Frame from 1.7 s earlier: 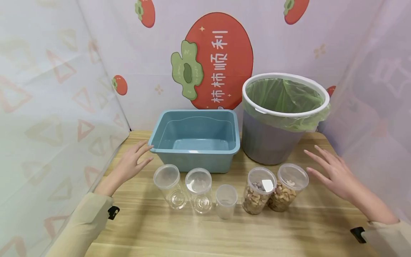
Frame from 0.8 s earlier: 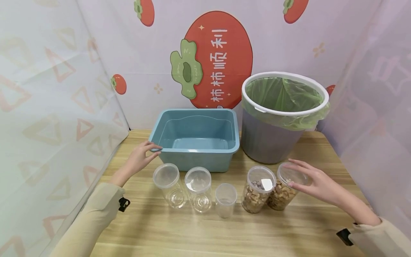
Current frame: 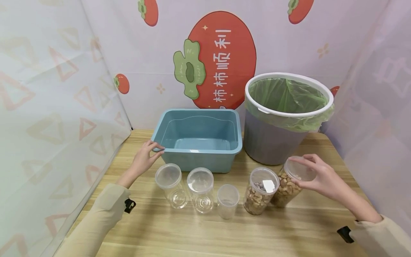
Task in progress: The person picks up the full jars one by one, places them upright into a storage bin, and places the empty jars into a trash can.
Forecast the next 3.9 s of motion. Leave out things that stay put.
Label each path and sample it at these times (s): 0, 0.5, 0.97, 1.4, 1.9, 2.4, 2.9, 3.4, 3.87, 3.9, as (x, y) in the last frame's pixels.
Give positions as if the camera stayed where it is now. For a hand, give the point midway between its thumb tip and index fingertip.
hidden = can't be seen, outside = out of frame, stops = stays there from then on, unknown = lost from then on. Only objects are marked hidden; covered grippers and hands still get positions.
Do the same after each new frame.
clear lidded jar of nuts: (292, 179) (288, 156) (274, 142) (261, 124) (238, 111) (224, 120) (222, 132) (222, 138) stops
right hand: (294, 171) (291, 150) (276, 132) (262, 106) (234, 92) (217, 102) (215, 118) (216, 128) (217, 135) (217, 135)

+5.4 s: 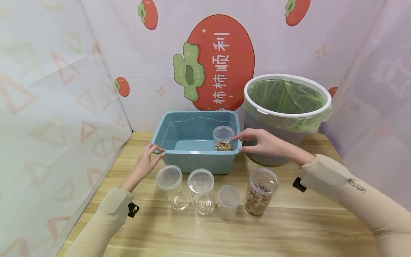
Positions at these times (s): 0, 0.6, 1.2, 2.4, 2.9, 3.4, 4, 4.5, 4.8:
clear lidded jar of nuts: (260, 193) (260, 193) (260, 193) (260, 192) (261, 191) (263, 180) (257, 163) (248, 153) (240, 146)
right hand: (237, 146) (252, 167) (262, 181) (261, 187) (262, 184) (264, 172) (257, 154) (249, 138) (239, 129)

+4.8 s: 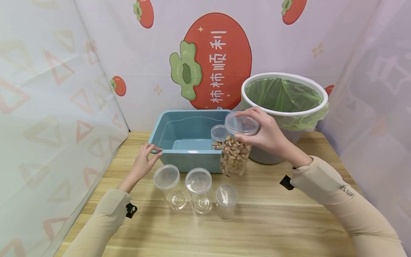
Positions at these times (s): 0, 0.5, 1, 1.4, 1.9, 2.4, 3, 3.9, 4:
clear lidded jar of nuts: (238, 145) (221, 132) (205, 119) (200, 119) (197, 126) (198, 134) (196, 140) (198, 142) (199, 143)
right hand: (236, 128) (218, 108) (200, 95) (194, 97) (191, 108) (191, 121) (190, 132) (192, 139) (193, 138)

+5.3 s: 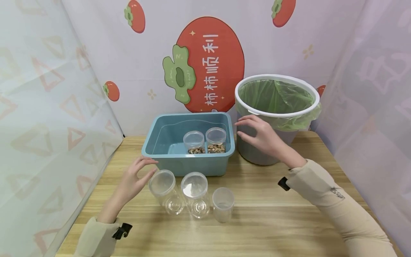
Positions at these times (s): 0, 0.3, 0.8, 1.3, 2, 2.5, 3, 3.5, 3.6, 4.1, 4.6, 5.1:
empty clear lidded jar: (168, 192) (168, 192) (168, 192) (168, 192) (167, 192) (167, 193) (162, 183) (156, 164) (154, 160) (156, 142) (175, 120) (199, 94)
left hand: (155, 168) (156, 176) (157, 185) (158, 188) (162, 189) (163, 190) (156, 178) (146, 158) (143, 152) (142, 130) (161, 106) (189, 77)
right hand: (238, 130) (264, 123) (292, 117) (300, 117) stops

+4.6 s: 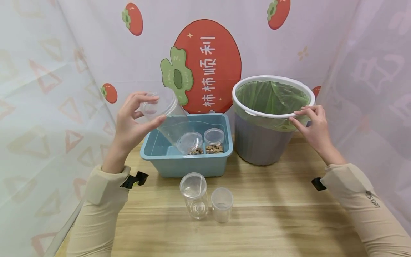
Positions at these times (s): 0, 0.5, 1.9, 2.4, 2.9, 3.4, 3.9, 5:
empty clear lidded jar: (173, 121) (197, 95) (249, 83) (254, 94) hidden hidden hidden hidden
left hand: (160, 107) (187, 79) (248, 69) (256, 82) (251, 100) (233, 122) (219, 142) (199, 183)

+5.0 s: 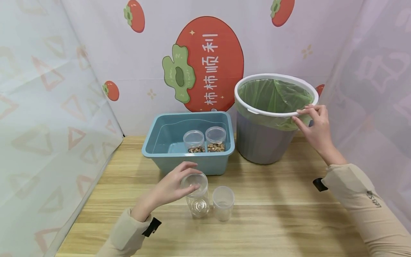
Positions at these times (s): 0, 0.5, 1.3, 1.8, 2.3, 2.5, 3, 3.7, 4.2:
empty clear lidded jar: (197, 195) (197, 195) (197, 194) (197, 191) (195, 180) (195, 172) (197, 155) (207, 122) (220, 90)
left hand: (200, 182) (198, 186) (200, 190) (199, 186) (195, 175) (194, 169) (194, 150) (196, 109) (207, 78)

